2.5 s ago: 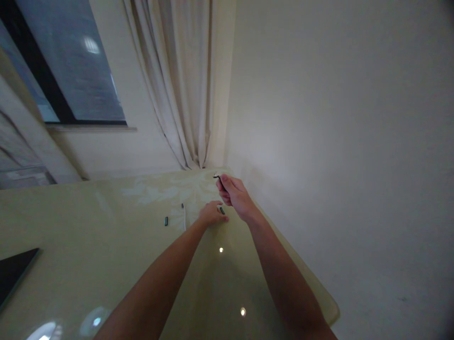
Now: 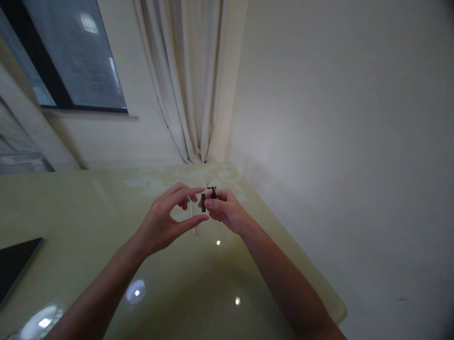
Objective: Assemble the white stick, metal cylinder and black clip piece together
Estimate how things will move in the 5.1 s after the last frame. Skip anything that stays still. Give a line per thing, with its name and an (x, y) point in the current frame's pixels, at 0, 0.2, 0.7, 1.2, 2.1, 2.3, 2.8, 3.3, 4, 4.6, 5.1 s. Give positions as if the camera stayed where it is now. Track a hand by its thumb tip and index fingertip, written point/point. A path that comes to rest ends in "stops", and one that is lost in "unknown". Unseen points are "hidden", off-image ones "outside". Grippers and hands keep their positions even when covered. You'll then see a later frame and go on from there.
black and silver razor handle: (214, 194) (218, 196) (213, 203) (209, 202) (205, 203) (204, 202) (203, 202) (203, 204) (205, 202) stops
dark razor cartridge: (203, 203) (203, 198) (199, 204) (192, 190) (193, 197) (192, 198) (192, 198) (194, 203) stops
left hand: (206, 215)/(206, 191) (204, 203)/(203, 194) (203, 201)/(197, 216) (194, 196)/(196, 186) (196, 204)/(198, 191) (196, 203)/(199, 190) (197, 206)/(198, 190) (197, 212)/(200, 194) (198, 212)/(201, 191) (201, 213)/(201, 193) (202, 211)/(203, 192)
right hand: (204, 203)/(202, 205) (201, 203)/(204, 202) (204, 209)/(202, 205) (205, 191)/(197, 208) (205, 197)/(197, 214) (205, 197)/(198, 214) (204, 197)/(207, 217) (206, 203)/(212, 219) (208, 200)/(214, 219) (201, 211)/(201, 218) (203, 208)/(203, 217)

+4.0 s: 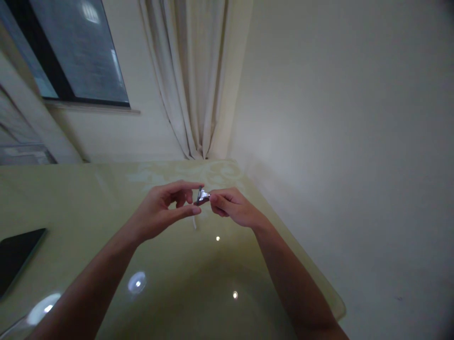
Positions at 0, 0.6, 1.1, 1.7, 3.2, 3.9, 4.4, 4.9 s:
black and silver razor handle: (208, 197) (208, 199) (209, 198) (238, 185) (244, 203) stops
green razor cartridge: hidden hidden hidden (229, 203) (229, 203) (227, 197) (216, 201) (201, 196)
dark razor cartridge: (199, 195) (199, 198) (199, 197) (229, 186) hidden hidden hidden (237, 193)
white toothbrush: (194, 217) (194, 217) (194, 217) (194, 217) (263, 190) (262, 189) (257, 188) (227, 199)
left hand: (199, 208)/(202, 187) (202, 209)/(203, 188) (203, 207)/(205, 187) (185, 214)/(196, 218) (224, 210)/(220, 199) (226, 204)/(222, 194) (216, 205)/(211, 198) (205, 202)/(197, 191)
right hand: (210, 195)/(215, 214) (203, 206)/(202, 213) (204, 204)/(204, 212) (233, 189)/(233, 188) (228, 183)/(229, 193) (226, 183)/(228, 191) (222, 183)/(221, 192) (201, 196)/(201, 203)

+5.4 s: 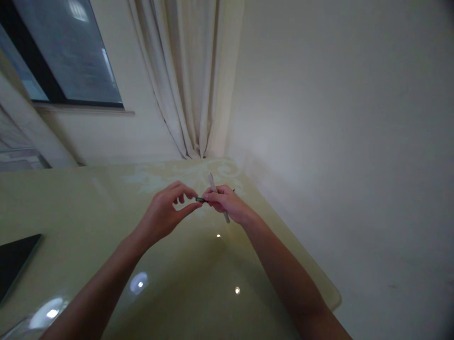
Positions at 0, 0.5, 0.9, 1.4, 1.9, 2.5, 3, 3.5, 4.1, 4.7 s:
green razor cartridge: (201, 200) (202, 205) (203, 198) (203, 198) (194, 189) (195, 192) (194, 189) (193, 189) stops
white toothbrush: (219, 197) (216, 200) (216, 200) (215, 198) (212, 192) (209, 200) (212, 191) stops
left hand: (202, 202)/(195, 198) (206, 211)/(200, 200) (204, 205)/(204, 193) (204, 204)/(205, 193) (196, 197)/(191, 183) stops
right hand: (202, 196)/(204, 201) (200, 202)/(201, 205) (196, 204)/(202, 206) (198, 203)/(200, 204) (207, 185)/(200, 195) stops

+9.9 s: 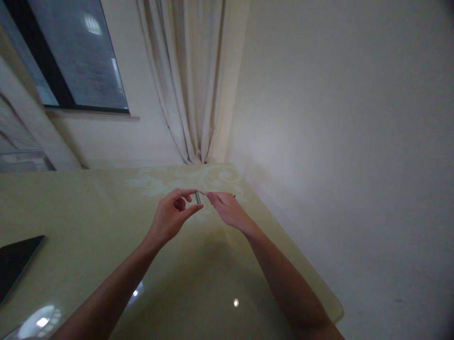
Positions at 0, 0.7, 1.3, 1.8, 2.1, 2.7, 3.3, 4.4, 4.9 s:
right hand: (204, 192)/(205, 209) (204, 194)/(214, 210) (204, 195)/(215, 210) (206, 193)/(216, 209) (205, 193)/(217, 209) (205, 194)/(217, 209) (207, 193)/(218, 208) (205, 194)/(217, 209) (205, 195)/(215, 210)

